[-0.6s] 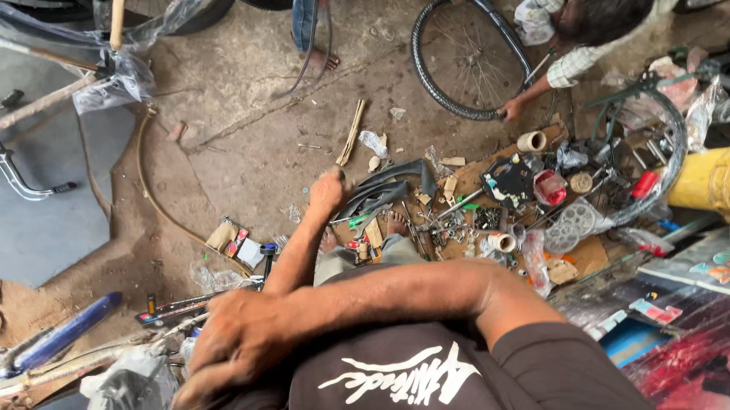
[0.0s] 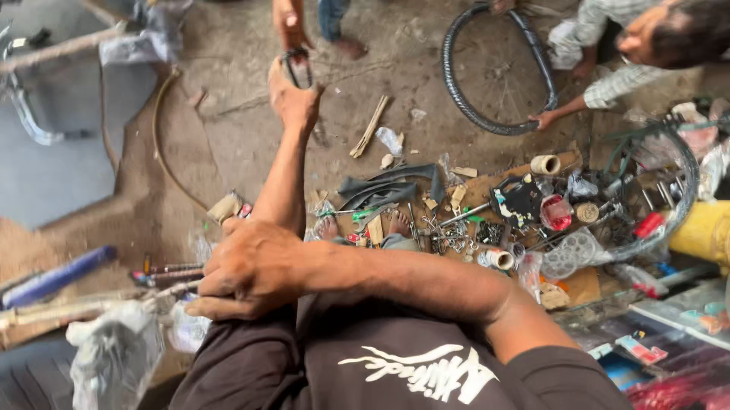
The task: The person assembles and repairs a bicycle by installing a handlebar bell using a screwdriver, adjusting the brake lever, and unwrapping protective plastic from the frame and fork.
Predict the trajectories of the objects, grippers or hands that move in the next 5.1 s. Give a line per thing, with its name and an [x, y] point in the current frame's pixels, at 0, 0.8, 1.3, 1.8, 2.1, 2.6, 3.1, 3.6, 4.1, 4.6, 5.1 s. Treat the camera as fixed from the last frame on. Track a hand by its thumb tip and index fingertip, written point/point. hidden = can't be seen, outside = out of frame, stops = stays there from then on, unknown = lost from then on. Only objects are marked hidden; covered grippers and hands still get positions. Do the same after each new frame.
black metal bicycle stand with springs: [301, 75] hidden hidden [305, 198] [326, 202] [362, 207] [395, 213] [367, 254] [359, 268] [408, 273] [381, 250]
left hand: [317, 83]/[273, 61] [369, 209]/[358, 204] [362, 210]/[352, 206] [355, 205]/[346, 201] [360, 211]/[352, 205] [383, 237]/[376, 232] [406, 247]/[390, 243] [361, 275]/[343, 289] [354, 290]/[351, 304] [432, 286]/[413, 270] [270, 340]/[238, 347]
right hand: [196, 325]/[224, 310] outside/[252, 408] outside [214, 406]/[232, 374] [220, 405]/[235, 385] outside [362, 409]/[364, 385] [456, 243]/[454, 243] [492, 248]/[489, 243] [402, 256]/[389, 267] [398, 241]/[402, 245]

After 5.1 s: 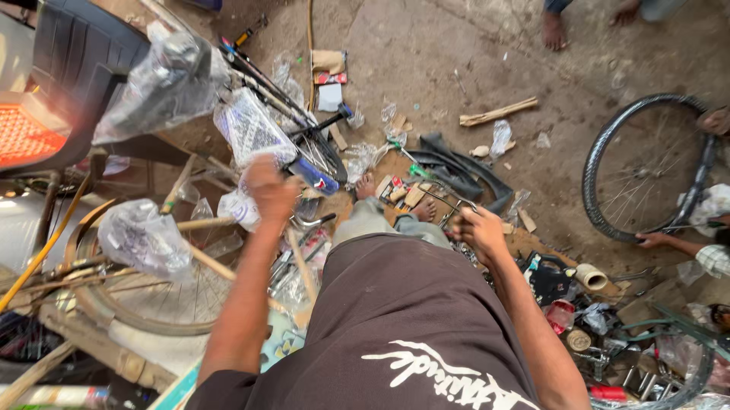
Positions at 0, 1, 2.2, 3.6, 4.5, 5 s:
black metal bicycle stand with springs: [443, 203] [461, 116] outside hidden hidden hidden
small blue bicycle wrapped in plastic: [222, 85] [215, 62] outside outside [297, 4] outside
left hand: [298, 178]/[274, 157] [284, 173]/[275, 141] [359, 76]/[342, 43] [362, 31]/[339, 13] [185, 73]/[181, 78] outside
right hand: [464, 209]/[462, 215] [481, 125]/[477, 132] outside/[444, 12] outside/[358, 2] [437, 1]/[450, 9] outside

